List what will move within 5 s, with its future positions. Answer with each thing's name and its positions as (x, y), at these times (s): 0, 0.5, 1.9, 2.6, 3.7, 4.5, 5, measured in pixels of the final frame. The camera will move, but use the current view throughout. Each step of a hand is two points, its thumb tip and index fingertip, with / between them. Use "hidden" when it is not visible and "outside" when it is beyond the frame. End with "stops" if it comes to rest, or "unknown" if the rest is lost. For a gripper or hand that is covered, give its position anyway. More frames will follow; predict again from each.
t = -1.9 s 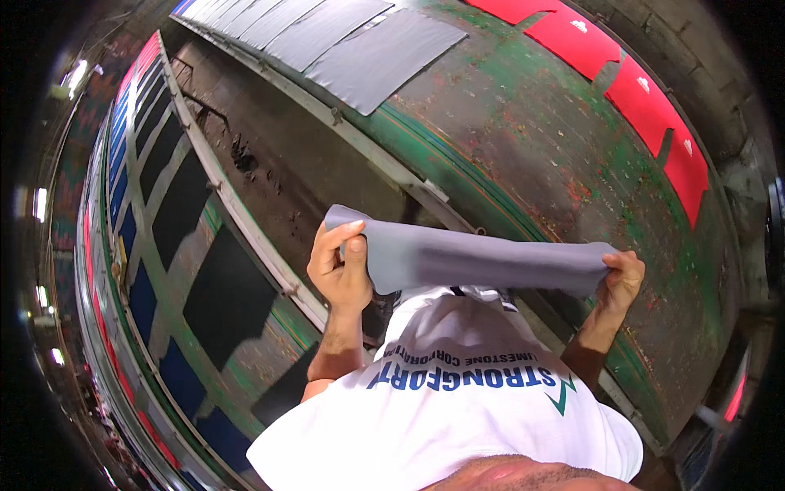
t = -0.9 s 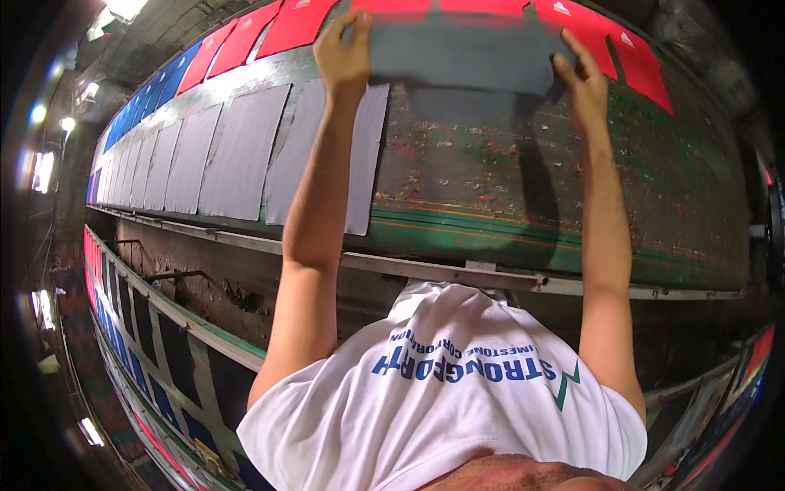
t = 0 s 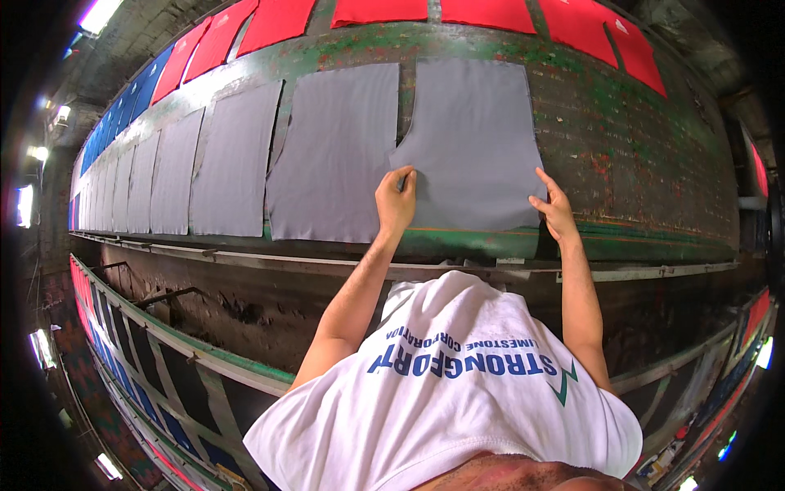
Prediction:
gray fabric panel: (470, 145) (468, 155) (466, 167) stops
left hand: (413, 172)/(409, 167) (411, 197)/(407, 190) (412, 92)/(410, 87) (419, 75)/(414, 73) (421, 77)/(415, 74) (425, 73)/(418, 64) (394, 207)/(385, 206)
right hand: (529, 200)/(535, 169) (523, 220)/(532, 190) (524, 97)/(526, 96) (521, 86)/(526, 87) (519, 83)/(524, 82) (518, 81)/(528, 76) (530, 217)/(531, 211)

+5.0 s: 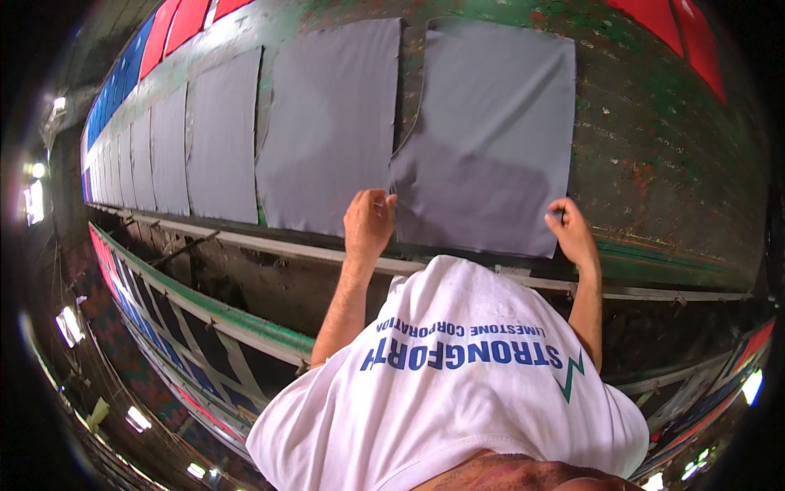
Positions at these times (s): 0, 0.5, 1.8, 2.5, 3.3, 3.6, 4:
left hand: (392, 197)/(383, 194) (406, 211)/(397, 215) (407, 210)/(392, 202) (474, 186)/(470, 155) (506, 90)/(498, 56) (466, 51)/(443, 20) (483, 166)/(484, 122)
right hand: (548, 219)/(551, 210) (543, 245)/(543, 238) (545, 235)/(558, 220) (545, 235)/(558, 226) (509, 167)/(519, 143) (517, 58)/(538, 41) (515, 100)/(541, 77)

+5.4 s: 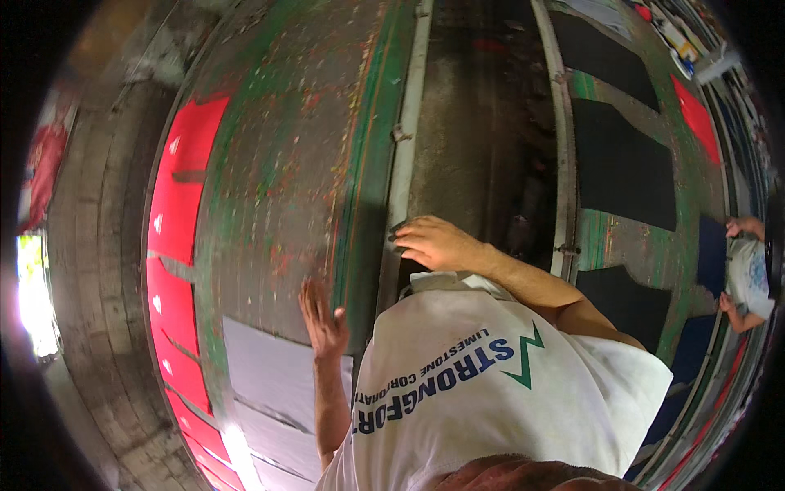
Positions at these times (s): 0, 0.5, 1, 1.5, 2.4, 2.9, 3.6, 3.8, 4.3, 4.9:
gray fabric panel: (599, 12) (599, 12) (599, 12) (599, 12) (599, 12) (599, 12) (576, 6) (575, 4) (577, 8) (575, 13)
left hand: (343, 308)/(320, 282) (521, 203)/(526, 167) (491, 95)/(495, 80) (499, 24)/(504, 19) outside outside outside outside outside outside
right hand: (406, 258)/(398, 243) (499, 195)/(500, 186) (515, 128)/(516, 123) (515, 45)/(515, 42) (556, 17)/(563, 27) (553, 17)/(553, 29) (555, 17)/(553, 25) (555, 16)/(552, 23) (556, 15)/(552, 21) (561, 9)/(554, 11)

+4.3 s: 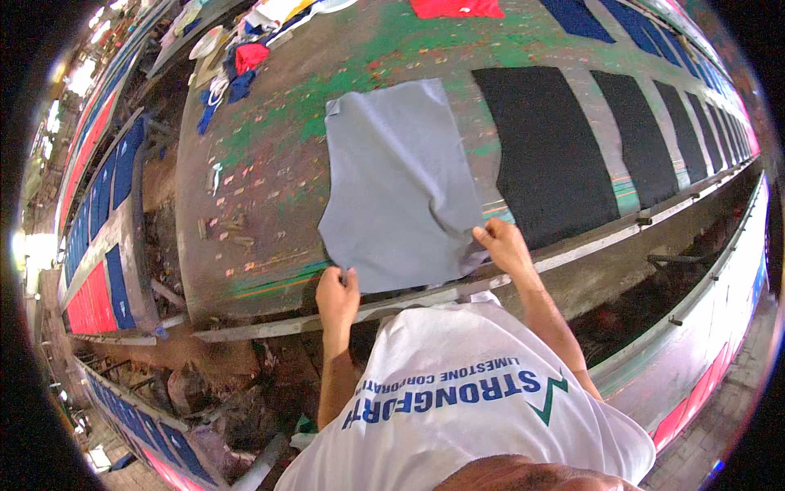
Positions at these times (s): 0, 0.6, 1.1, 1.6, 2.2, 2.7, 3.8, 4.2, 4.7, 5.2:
gray fabric panel: (399, 187) (393, 188) (393, 188) (391, 186) (399, 188) (394, 184) (343, 52) (352, 90) (372, 146) (373, 156)
left hand: (353, 272)/(340, 279) (333, 270)/(321, 262) (328, 271)/(321, 270) (333, 270)/(321, 261) (348, 267)/(344, 255) (326, 245)/(318, 229) (196, 49)/(200, 38) (253, 147)/(249, 131) (323, 211)/(321, 210) (312, 212)/(313, 213)
right hand: (473, 230)/(486, 235) (467, 223)/(479, 237) (468, 232)/(479, 244) (467, 249)/(463, 241) (472, 244)/(462, 232) (472, 219)/(467, 211) outside (426, 80)/(423, 65) (443, 188)/(438, 164) (447, 200)/(441, 176)

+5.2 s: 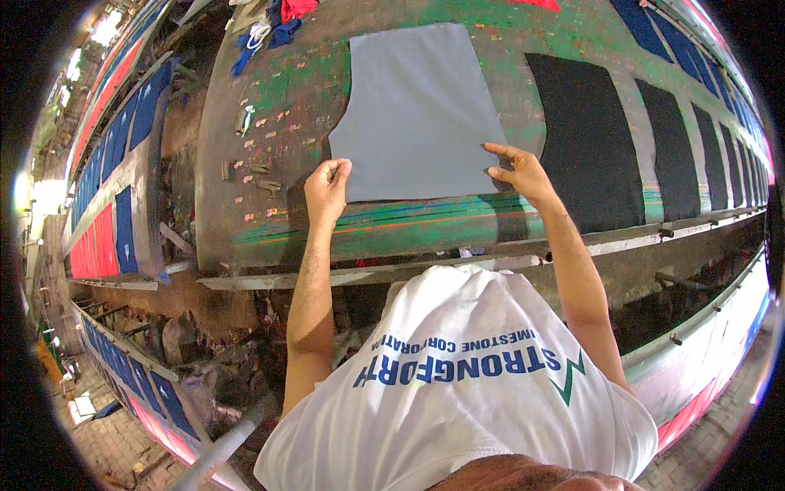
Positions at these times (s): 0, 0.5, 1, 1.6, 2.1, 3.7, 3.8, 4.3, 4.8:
gray fabric panel: (420, 117) (419, 116) (414, 126) (417, 139) (418, 147) stops
left hand: (347, 164)/(347, 166) (358, 164)/(356, 159) (342, 186)/(340, 178) (344, 200)/(341, 197) (344, 212)/(340, 208) (352, 141)/(345, 135) (353, 113)/(347, 109) (360, 72)/(353, 73) (357, 71)/(349, 73)
right hand: (487, 173)/(484, 148) (489, 163)/(485, 150) (491, 180)/(491, 154) (489, 206)/(490, 174) (492, 217)/(495, 184) (490, 126)/(494, 121) (486, 100)/(489, 103) (468, 56)/(473, 55) (470, 56)/(470, 56)

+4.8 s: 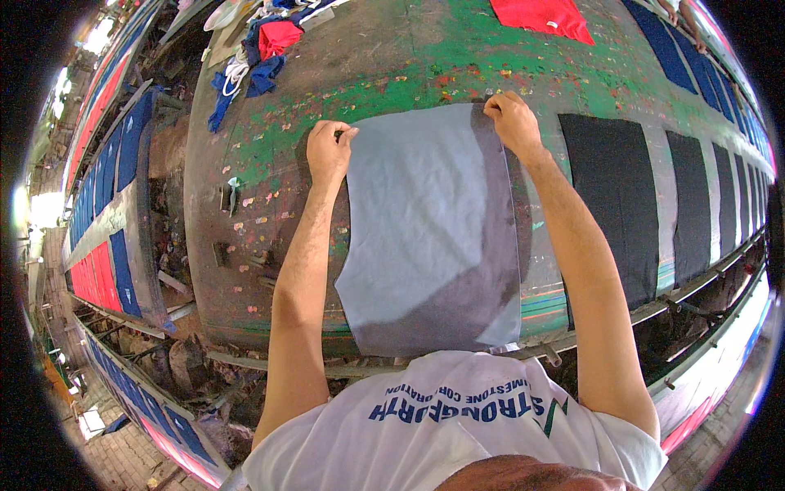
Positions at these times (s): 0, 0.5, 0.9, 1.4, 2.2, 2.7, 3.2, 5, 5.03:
left hand: (355, 130)/(345, 131) (356, 124)/(348, 125) (408, 169)/(408, 147) (426, 285)/(413, 245) (419, 280)/(414, 245) (355, 257)/(324, 235) (497, 308)/(486, 294) (581, 257)/(570, 248) (584, 243)/(573, 234)
right hand: (490, 109)/(491, 109) (495, 96)/(495, 97) (442, 160)/(440, 134) (437, 276)/(424, 236) (471, 269)/(488, 225) (597, 292)/(613, 274) (648, 303)/(651, 297) (655, 245)/(652, 230) (656, 233)/(654, 217)

